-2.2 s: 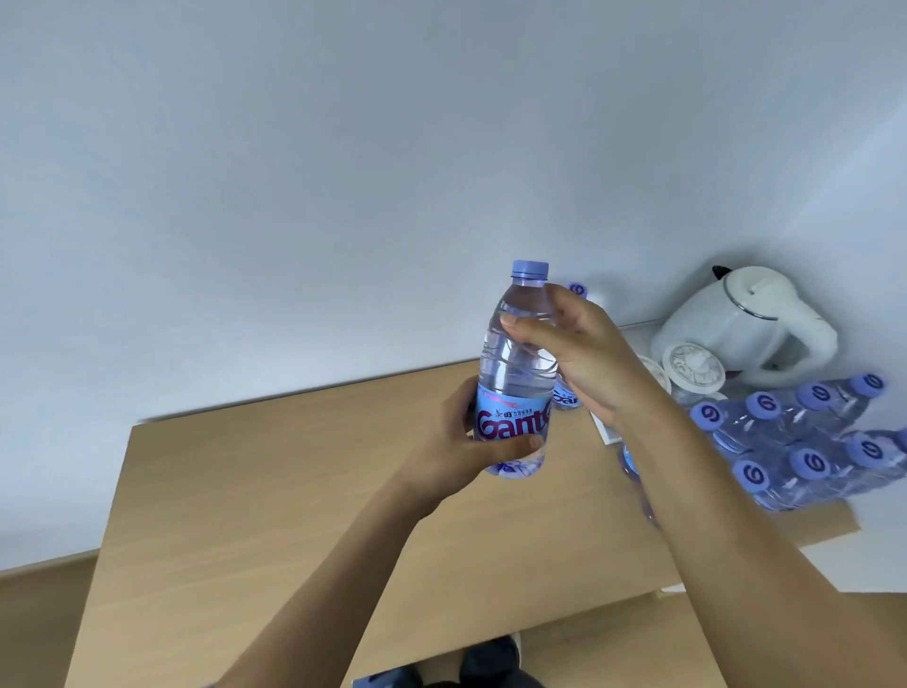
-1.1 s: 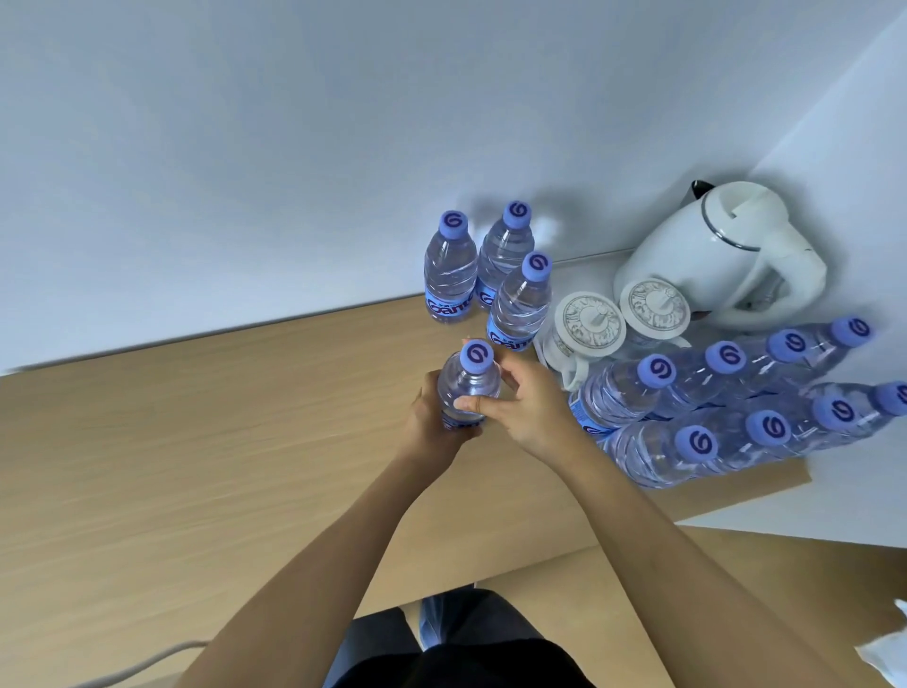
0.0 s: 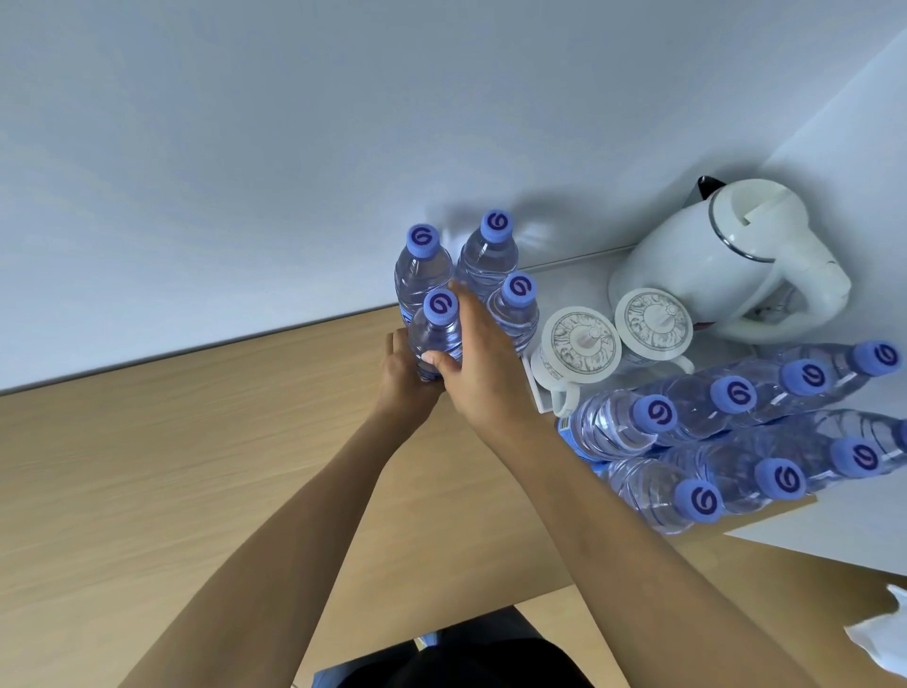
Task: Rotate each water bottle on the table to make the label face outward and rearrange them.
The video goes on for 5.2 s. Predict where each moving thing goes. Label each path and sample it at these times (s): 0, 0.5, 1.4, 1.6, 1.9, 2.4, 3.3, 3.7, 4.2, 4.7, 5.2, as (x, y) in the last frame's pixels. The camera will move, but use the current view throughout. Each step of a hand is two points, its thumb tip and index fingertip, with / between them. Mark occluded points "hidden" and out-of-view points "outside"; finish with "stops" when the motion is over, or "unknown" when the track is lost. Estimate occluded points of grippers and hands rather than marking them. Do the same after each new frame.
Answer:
clear water bottle with blue cap and label: (659, 492) (659, 492) (659, 492) (659, 492) (659, 492) (647, 508) (510, 479) (459, 464) (454, 431) (451, 403) (452, 402)
left hand: (437, 374)/(430, 338) (448, 386)/(412, 337) (573, 629)/(549, 560) (599, 610)/(569, 542) (643, 577)/(602, 516) (634, 556)/(591, 489) (550, 561)/(495, 495) (488, 509)/(443, 461) (481, 461)/(439, 415) (476, 433)/(436, 391) (488, 467)/(436, 447)
right hand: (432, 351)/(448, 287) (433, 352)/(458, 282) (652, 556)/(694, 491) (691, 539)/(729, 475) (676, 525)/(696, 461) (644, 509)/(656, 472) (482, 460)/(558, 457) (428, 476)/(465, 454) (426, 434)/(451, 417) (421, 401)/(444, 378) (501, 399)/(518, 332)

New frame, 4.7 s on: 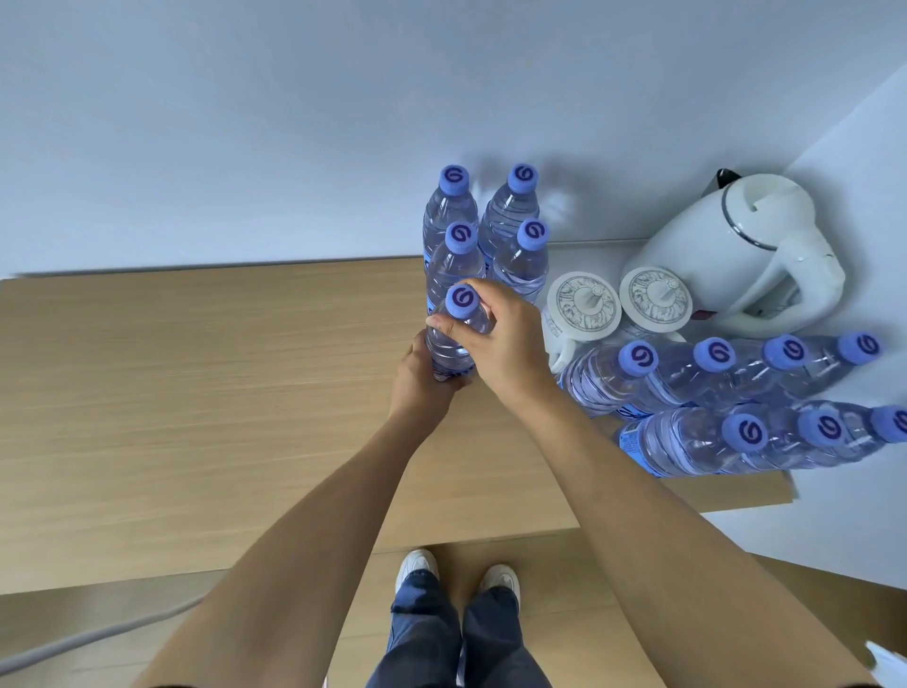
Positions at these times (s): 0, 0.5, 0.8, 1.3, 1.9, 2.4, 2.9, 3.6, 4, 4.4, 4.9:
clear water bottle with blue cap and label: (604, 376) (604, 376) (604, 376) (601, 394) (593, 406) (564, 414) (544, 411) (519, 361) (518, 335) stops
left hand: (473, 375)/(443, 332) (479, 405)/(434, 381) (561, 432)/(527, 393) (591, 437)/(564, 385) (603, 474)/(572, 407) (580, 496)/(554, 435) (554, 468)/(525, 404) (529, 395)/(491, 379) (518, 375)/(489, 370) (533, 381)/(493, 371) (472, 375)/(438, 330)
right hand: (429, 315)/(453, 301) (499, 320)/(525, 264) (561, 335)/(566, 294) (594, 395)/(613, 360) (575, 335)/(593, 315) (556, 319)/(564, 332) (546, 388)/(559, 371) (523, 349)/(541, 325) (523, 319)/(544, 295) (525, 315)/(542, 288) (515, 352)/(532, 293)

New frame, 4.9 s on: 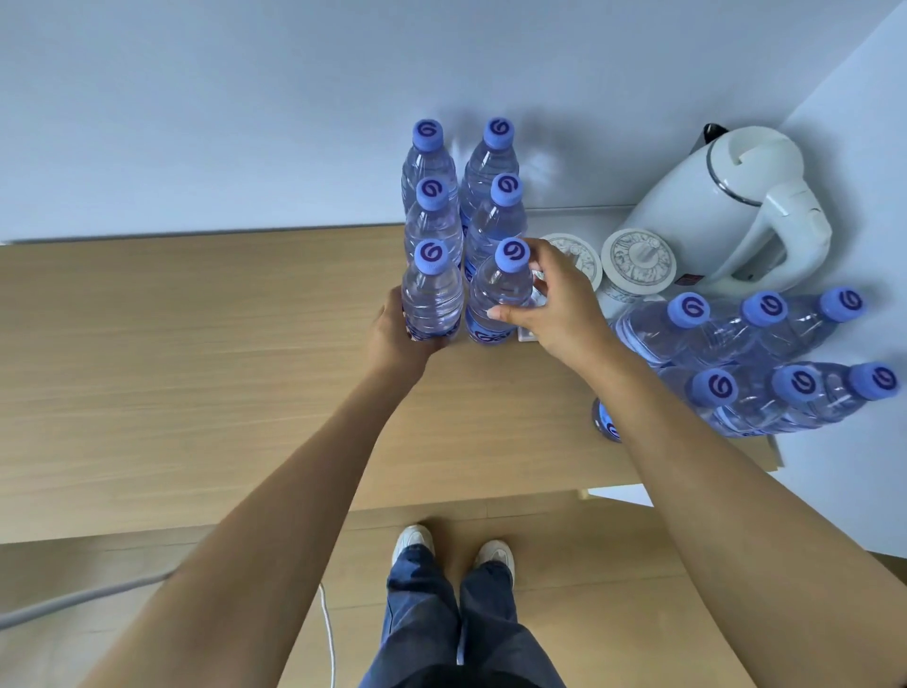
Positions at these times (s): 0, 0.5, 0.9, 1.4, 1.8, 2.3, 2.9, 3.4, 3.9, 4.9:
left hand: (450, 338)/(417, 293) (452, 342)/(423, 292) (389, 295)/(386, 252) (416, 279)/(415, 233) (418, 280)/(421, 233) (412, 218)/(403, 179) (410, 217)/(411, 179) (396, 240)/(417, 252) (457, 350)/(422, 298) (459, 368)/(412, 341)
right hand: (489, 311)/(507, 251) (491, 310)/(510, 251) (518, 206)/(527, 198) (492, 228)/(504, 183) (491, 225)/(499, 188) (505, 171)/(518, 150) (496, 175)/(508, 154) (517, 203)/(549, 179) (478, 360)/(515, 322) (499, 370)/(526, 357)

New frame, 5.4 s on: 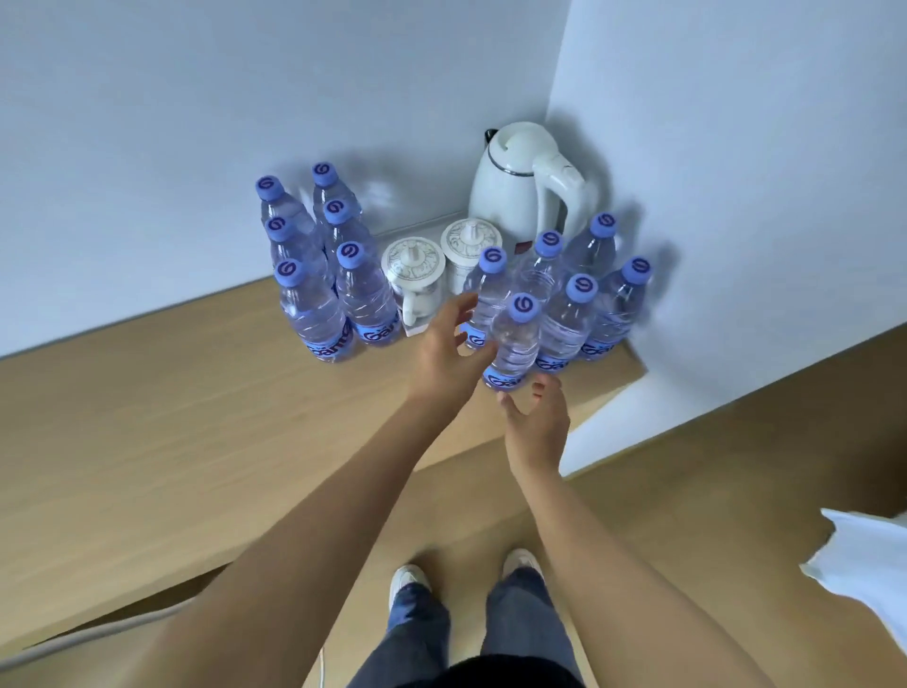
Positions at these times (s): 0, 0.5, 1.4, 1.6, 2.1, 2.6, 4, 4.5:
clear water bottle with blue cap and label: (512, 342) (527, 343) (531, 336) (537, 334) (661, 305) stops
clear water bottle with blue cap and label: (564, 325) (564, 325) (564, 325) (564, 325) (564, 325) (571, 329) (571, 353) (571, 353)
clear water bottle with blue cap and label: (614, 309) (614, 309) (621, 305) (621, 303) (619, 304) (619, 304) (635, 302) (636, 297)
left hand: (495, 341)/(476, 298) (533, 320)/(535, 287) (535, 371)/(493, 340) (536, 370)/(492, 337) (575, 289)/(526, 252) (592, 288)/(594, 265) (641, 271)/(628, 252) (633, 295)/(610, 249)
right hand: (503, 393)/(528, 374) (513, 376)/(525, 372) (610, 351)/(617, 319) (611, 349)/(617, 317) (570, 366)/(588, 357) (556, 360)/(571, 354) (600, 346)/(615, 315) (596, 353)/(610, 343)

